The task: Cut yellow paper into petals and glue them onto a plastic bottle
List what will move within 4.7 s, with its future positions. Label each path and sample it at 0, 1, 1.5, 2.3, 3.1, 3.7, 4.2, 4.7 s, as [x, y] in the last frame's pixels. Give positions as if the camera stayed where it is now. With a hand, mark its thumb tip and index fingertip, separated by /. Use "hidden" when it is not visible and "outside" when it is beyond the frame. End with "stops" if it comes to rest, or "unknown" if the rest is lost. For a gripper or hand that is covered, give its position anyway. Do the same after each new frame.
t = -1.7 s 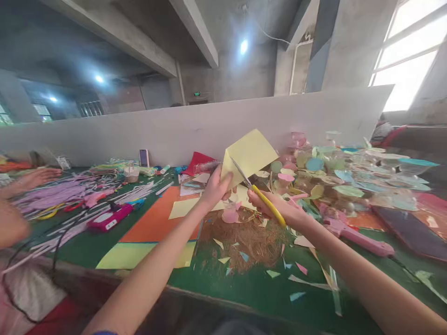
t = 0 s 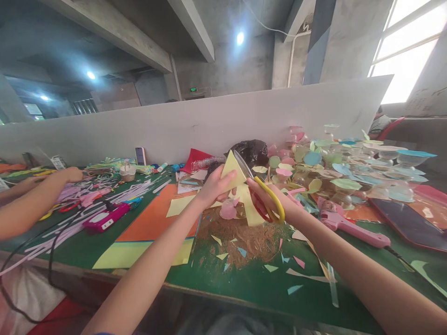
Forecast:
yellow and red handled scissors: [258, 186] [253, 200] [246, 185] stops
folded yellow paper piece: [233, 171] [225, 165] [233, 172] [232, 173] [251, 186] [244, 172] [219, 162] [173, 183]
left hand: [239, 170]/[236, 173] [240, 175]/[226, 163] [235, 174]/[236, 179] [234, 172]/[233, 178] [245, 181]/[241, 192] [240, 172]/[242, 174] [217, 161]/[217, 166] [175, 178]/[169, 180]
right hand: [245, 181]/[259, 206] [257, 207]/[262, 209] [251, 178]/[249, 190] [249, 192]/[243, 177] [263, 187]/[265, 191] [256, 177]/[246, 162] [263, 189]/[262, 190] [264, 201]/[263, 204]

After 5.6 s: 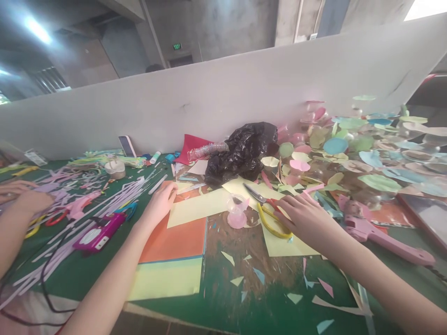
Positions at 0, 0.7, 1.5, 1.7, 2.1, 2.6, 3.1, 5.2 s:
yellow and red handled scissors: [266, 208] [268, 208] [285, 189] [289, 184] [291, 183] [298, 183] [292, 185] [322, 185]
folded yellow paper piece: [179, 187] [173, 189] [164, 203] stops
yellow paper square: [288, 239] [288, 239] [288, 239] [295, 236] [300, 236] [268, 244] [155, 186] [177, 204]
left hand: [176, 191]/[179, 192] [179, 193]/[182, 192] [274, 251]/[276, 244] [296, 260]/[286, 237] [279, 246]/[286, 243] [243, 265]/[258, 250] [151, 194]/[150, 184] [273, 215]/[277, 212]
right hand: [277, 210]/[276, 208] [274, 212]/[283, 210] [281, 195]/[293, 201] [285, 188]/[293, 195] [289, 186]/[292, 190] [293, 184]/[295, 189] [289, 187]/[291, 192] [289, 187]/[297, 192]

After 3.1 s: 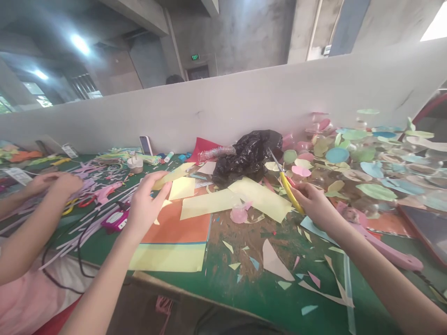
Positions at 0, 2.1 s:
yellow and red handled scissors: [286, 182] [302, 181]
yellow paper square: [172, 177] [188, 195]
left hand: [169, 184]/[169, 176] [272, 212]/[276, 210]

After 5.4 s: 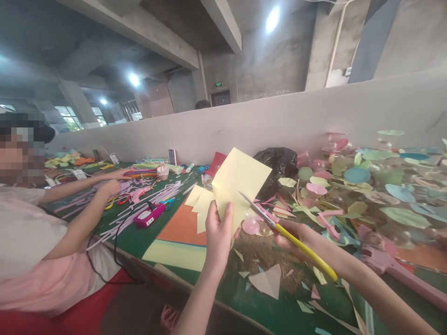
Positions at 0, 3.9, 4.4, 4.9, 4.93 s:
yellow and red handled scissors: [281, 230] hidden [317, 269] [308, 263] [306, 261]
yellow paper strip with folded end: [234, 191] [256, 221] [255, 221] stops
left hand: [231, 202]/[229, 202] [256, 226]/[253, 228] stops

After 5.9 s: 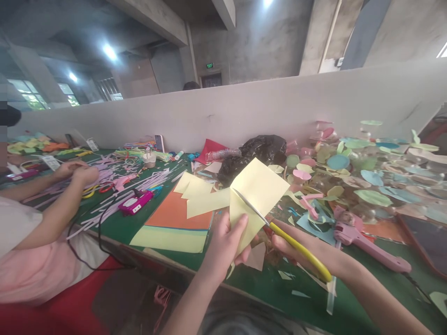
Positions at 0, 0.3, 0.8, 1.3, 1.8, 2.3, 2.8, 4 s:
yellow and red handled scissors: [277, 230] [276, 230] [278, 228] [281, 215] [297, 206] [308, 201] [310, 200] [302, 203]
yellow paper strip with folded end: [244, 218] [244, 219] [249, 224] [256, 228] [264, 224] [276, 227] [287, 230] [287, 233]
left hand: [249, 213]/[246, 221] [250, 214]/[248, 219] [260, 219]/[257, 221] [279, 245]/[247, 208] [271, 242]/[257, 217] [223, 249]/[217, 258] [248, 252]/[242, 229] [272, 232]/[277, 218]
right hand: [269, 238]/[265, 243] [270, 241]/[268, 242] [267, 238]/[278, 247] [265, 227]/[279, 230] [274, 218]/[282, 226] [282, 207]/[295, 223] [284, 206]/[299, 215] [299, 216]/[305, 212]

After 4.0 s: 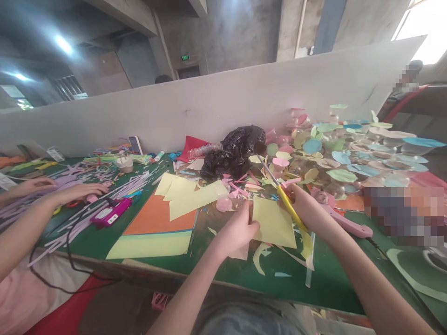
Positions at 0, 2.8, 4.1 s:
yellow and red handled scissors: [281, 191] [292, 184] [289, 186]
yellow paper strip with folded end: [269, 221] [169, 185] hidden
yellow paper square: [279, 226] [172, 187] hidden
long yellow paper strip: [198, 199] [198, 199] [184, 187]
left hand: [255, 222]/[259, 209] [164, 188]/[159, 177] [181, 178]/[180, 179]
right hand: [279, 204]/[284, 198] [283, 192]/[288, 191] [275, 191]/[286, 193]

